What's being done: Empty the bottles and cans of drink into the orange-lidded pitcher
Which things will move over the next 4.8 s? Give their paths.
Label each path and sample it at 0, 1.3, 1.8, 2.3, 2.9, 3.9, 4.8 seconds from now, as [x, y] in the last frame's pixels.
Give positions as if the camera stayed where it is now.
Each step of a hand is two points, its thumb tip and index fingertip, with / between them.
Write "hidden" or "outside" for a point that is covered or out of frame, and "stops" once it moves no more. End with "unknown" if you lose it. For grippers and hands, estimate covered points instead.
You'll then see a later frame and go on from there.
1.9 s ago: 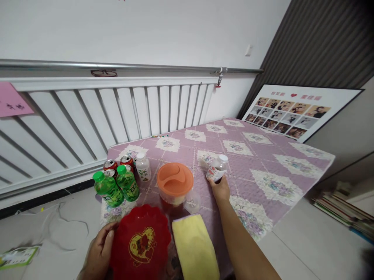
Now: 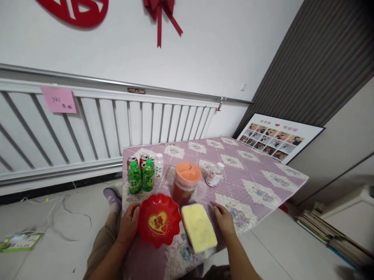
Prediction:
clear plastic bottle with white label: [158, 166] [158, 166] [160, 157] [162, 154] [165, 150] [169, 223] [158, 251]
white bottle cap: [159, 156] [159, 156] hidden hidden hidden [189, 227] [178, 247]
left hand: [138, 207]/[141, 205] [138, 205]/[142, 204] [137, 204]/[142, 202] [137, 204]/[142, 202] [138, 204]/[142, 202] [161, 243]/[166, 207] [149, 271]/[157, 232]
right hand: [215, 206]/[213, 205] [161, 174]/[157, 168] [156, 156]/[159, 152] unknown

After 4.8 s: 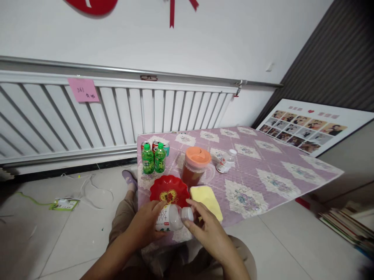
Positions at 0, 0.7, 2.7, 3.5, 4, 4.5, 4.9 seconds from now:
clear plastic bottle with white label: [169, 218] [169, 213] hidden [169, 183] stops
left hand: [162, 230]/[168, 203] [158, 223]/[165, 199] unknown
right hand: [188, 219]/[185, 203] [185, 211]/[182, 206] [185, 220]/[184, 212] [210, 168]/[211, 169] [211, 162]/[209, 172] stops

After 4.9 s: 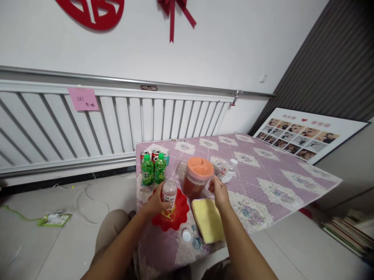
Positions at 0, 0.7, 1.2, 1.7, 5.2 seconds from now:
orange-lidded pitcher: [197, 178] [196, 177] [204, 164] [207, 184] [197, 198]
left hand: [170, 204]/[166, 181] [173, 205]/[172, 188] stops
right hand: [213, 174]/[212, 185] [212, 170]/[213, 182] [222, 156]/[228, 170] [228, 166]/[238, 182] [199, 172]/[209, 182]

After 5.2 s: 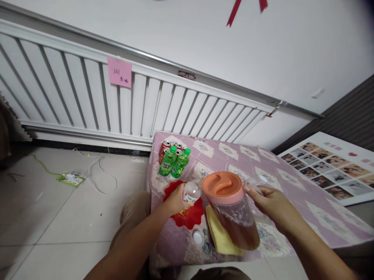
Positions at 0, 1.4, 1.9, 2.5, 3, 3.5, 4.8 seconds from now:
right hand: [241, 185]/[250, 199] [237, 183]/[245, 196] [237, 182]/[245, 196] [236, 182]/[249, 197] stops

